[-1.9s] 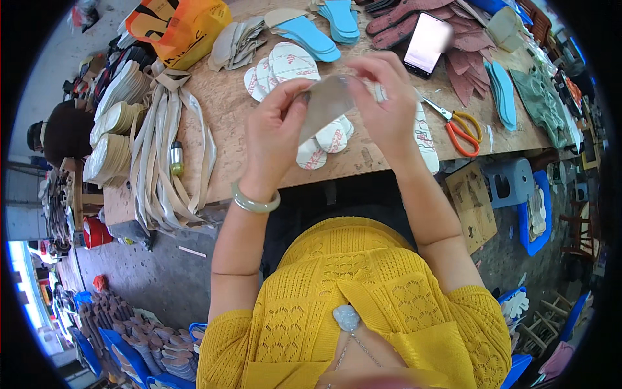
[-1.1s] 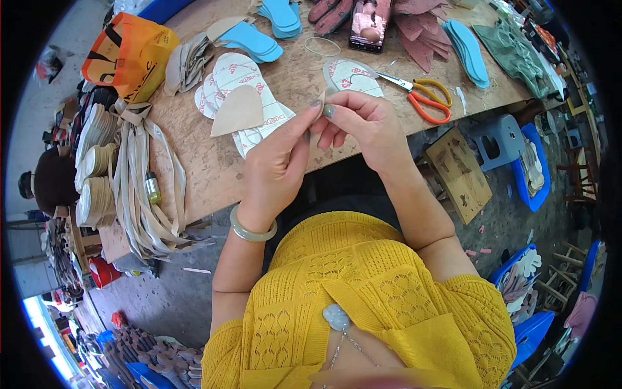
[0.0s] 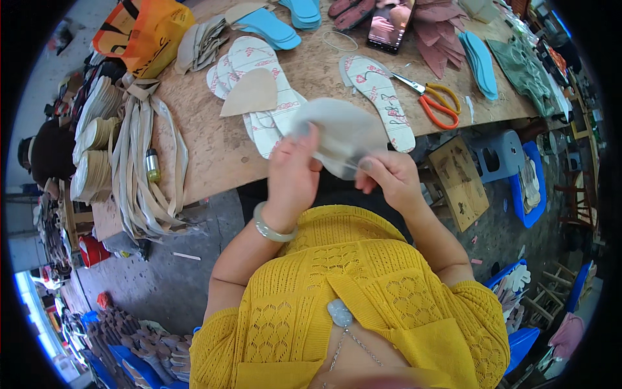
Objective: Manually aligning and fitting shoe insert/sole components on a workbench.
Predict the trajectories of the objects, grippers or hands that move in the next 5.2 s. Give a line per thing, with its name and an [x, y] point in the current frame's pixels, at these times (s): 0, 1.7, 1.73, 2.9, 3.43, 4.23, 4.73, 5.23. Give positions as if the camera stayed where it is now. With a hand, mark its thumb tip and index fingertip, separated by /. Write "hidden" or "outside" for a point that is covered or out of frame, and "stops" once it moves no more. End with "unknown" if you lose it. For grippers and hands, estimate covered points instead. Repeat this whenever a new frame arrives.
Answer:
beige half-oval toe piece: [338, 134] [222, 139] [227, 136] [195, 111] stops
beige half-oval toe piece: [251, 92] [251, 92] [251, 92] [251, 92] [219, 135] [276, 114] [299, 96] [294, 101]
blue insole with white red-printed backing: [272, 78] [264, 85] [265, 85] [319, 55] [311, 123] [285, 199] [302, 184] [305, 182]
left hand: [312, 124]/[331, 118] [218, 135]/[236, 119] [222, 127]/[239, 113] [189, 108]/[180, 93] [211, 137]/[205, 131] [280, 151]/[270, 114] [305, 149]/[287, 100] [299, 143]/[292, 100]
right hand: [368, 160]/[362, 175] [313, 135]/[285, 110] [315, 133]/[286, 112] [341, 105]/[343, 64] [323, 119]/[312, 96] [275, 146]/[272, 134] [306, 122]/[299, 115] [305, 119]/[298, 114]

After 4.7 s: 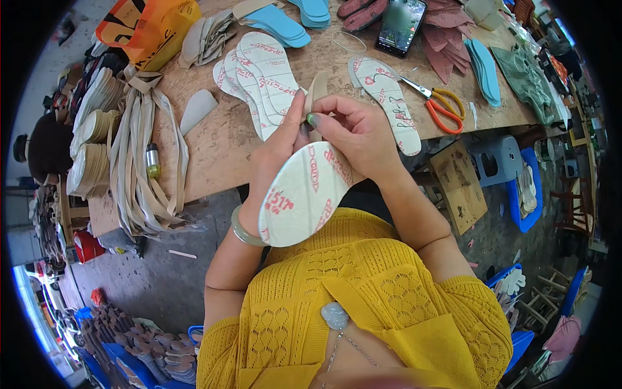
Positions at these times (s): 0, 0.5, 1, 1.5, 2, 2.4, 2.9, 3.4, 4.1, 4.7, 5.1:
beige half-oval toe piece: [315, 94] [307, 100] [304, 105] [300, 111] [296, 107] [302, 106] [304, 137] [359, 119] [366, 128] stops
beige half-oval toe piece: hidden hidden [287, 105] [233, 114] [217, 137] stops
blue insole with white red-printed backing: [311, 185] [315, 182] [379, 152] [353, 125] [346, 123] [347, 145] [336, 186] [345, 203] [361, 211] [350, 218] [352, 225]
left hand: [314, 149]/[298, 98] [308, 142]/[302, 99] [267, 93]/[283, 89] [214, 102]/[221, 94] [291, 97]/[290, 58] [313, 104]/[315, 77] [305, 126]/[309, 114] [332, 151]/[345, 121] [343, 148]/[350, 123] [345, 147]/[354, 122] [343, 148]/[348, 131]
right hand: [317, 121]/[310, 114] [317, 118]/[309, 113] [335, 103]/[328, 104] [342, 97]/[339, 98] [335, 95]/[330, 96] [331, 107]/[321, 96] [333, 131]/[325, 120] [348, 140]/[342, 130] [357, 145]/[346, 139] [359, 146]/[355, 141] [359, 149]/[354, 146]

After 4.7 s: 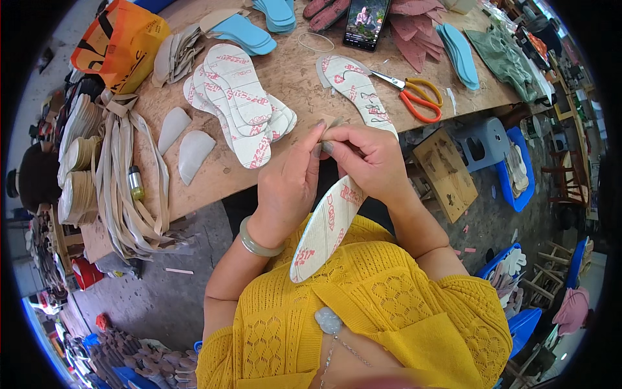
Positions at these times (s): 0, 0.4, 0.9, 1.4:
blue insole with white red-printed backing: [328, 222] [331, 229] [337, 218] [344, 219]
left hand: [316, 150]/[321, 124] [313, 151]/[318, 134] [304, 138]/[311, 121] [307, 147]/[318, 119]

